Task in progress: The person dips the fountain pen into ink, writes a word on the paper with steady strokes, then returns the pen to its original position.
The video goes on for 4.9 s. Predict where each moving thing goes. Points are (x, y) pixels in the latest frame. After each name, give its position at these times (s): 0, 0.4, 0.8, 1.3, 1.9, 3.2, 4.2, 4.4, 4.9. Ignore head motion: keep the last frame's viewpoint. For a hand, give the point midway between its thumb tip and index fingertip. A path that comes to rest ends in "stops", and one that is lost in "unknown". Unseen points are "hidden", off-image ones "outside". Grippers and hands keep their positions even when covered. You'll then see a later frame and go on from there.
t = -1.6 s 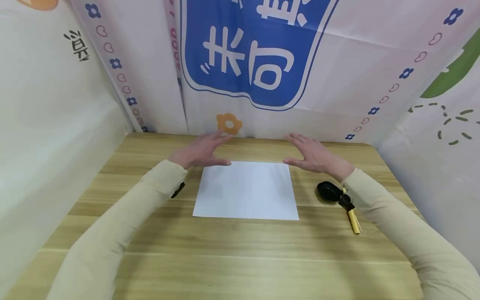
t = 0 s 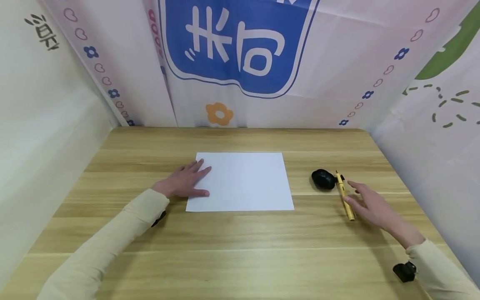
yellow fountain pen: (345, 197) (345, 197) (345, 197) (344, 194) (345, 193) (353, 182) (349, 175) (347, 172) (340, 167)
right hand: (340, 189) (339, 194) (339, 194) (336, 202) (338, 201) (352, 185) (345, 172) (343, 169) (336, 162)

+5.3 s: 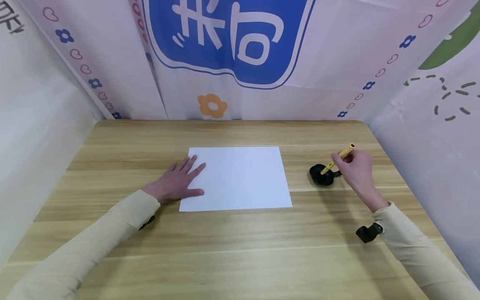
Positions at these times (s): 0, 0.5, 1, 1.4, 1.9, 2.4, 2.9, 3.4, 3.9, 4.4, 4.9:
yellow fountain pen: (337, 160) (335, 159) (341, 161) (342, 163) (343, 164) (346, 161) (294, 146) (237, 145) (224, 149) (224, 150) (230, 149)
right hand: (328, 158) (320, 163) (321, 165) (322, 166) (322, 166) (324, 163) (276, 149) (222, 149) (210, 153) (210, 154) (215, 153)

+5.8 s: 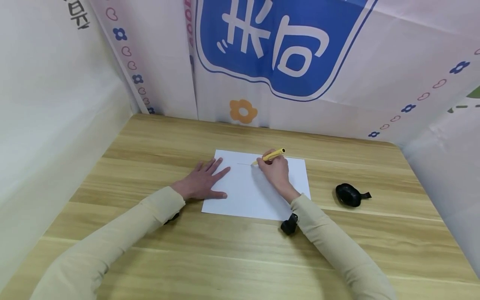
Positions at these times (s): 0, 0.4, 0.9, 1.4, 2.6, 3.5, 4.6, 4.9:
yellow fountain pen: (269, 157) (271, 158) (276, 159) (280, 159) (293, 161) (300, 163) (306, 165) (307, 165)
right hand: (254, 159) (256, 160) (261, 160) (265, 161) (277, 162) (284, 164) (289, 165) (290, 165)

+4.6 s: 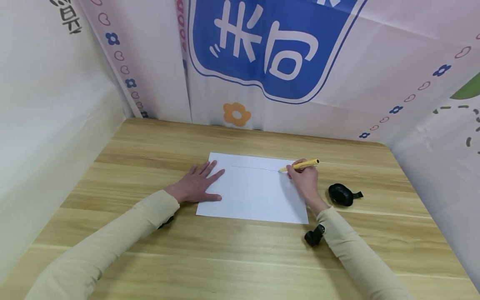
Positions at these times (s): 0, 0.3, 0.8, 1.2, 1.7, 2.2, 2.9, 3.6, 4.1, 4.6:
yellow fountain pen: (299, 166) (300, 166) (303, 166) (305, 167) (307, 168) (310, 168) (313, 169) (314, 169) (316, 170) (305, 162)
right hand: (283, 166) (284, 167) (287, 167) (288, 167) (290, 167) (292, 168) (296, 168) (298, 169) (299, 170) (287, 161)

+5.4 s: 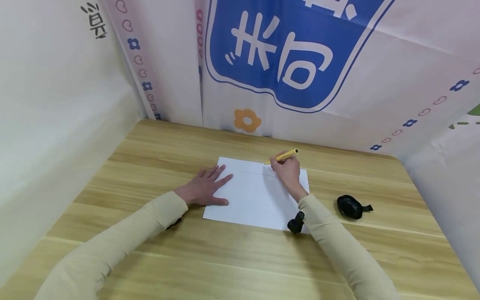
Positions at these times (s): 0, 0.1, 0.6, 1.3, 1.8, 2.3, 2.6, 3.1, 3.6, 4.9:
yellow fountain pen: (281, 157) (281, 158) (281, 160) (282, 164) (281, 167) (282, 170) (281, 173) (281, 176) (279, 178) (275, 186)
right hand: (266, 159) (266, 159) (266, 160) (267, 165) (266, 168) (266, 172) (265, 174) (265, 177) (263, 179) (258, 187)

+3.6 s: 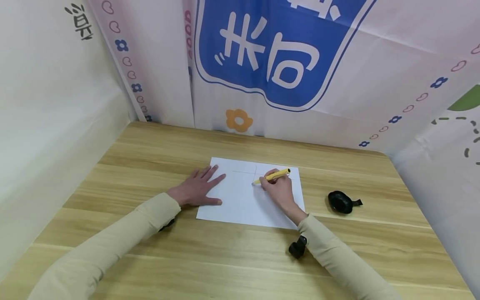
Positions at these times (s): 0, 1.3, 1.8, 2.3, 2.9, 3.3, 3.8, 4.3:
yellow fountain pen: (271, 177) (267, 184) (265, 187) (262, 190) (261, 192) (260, 193) (256, 197) (253, 200)
right hand: (255, 178) (250, 186) (249, 189) (246, 192) (244, 194) (243, 196) (239, 199) (236, 202)

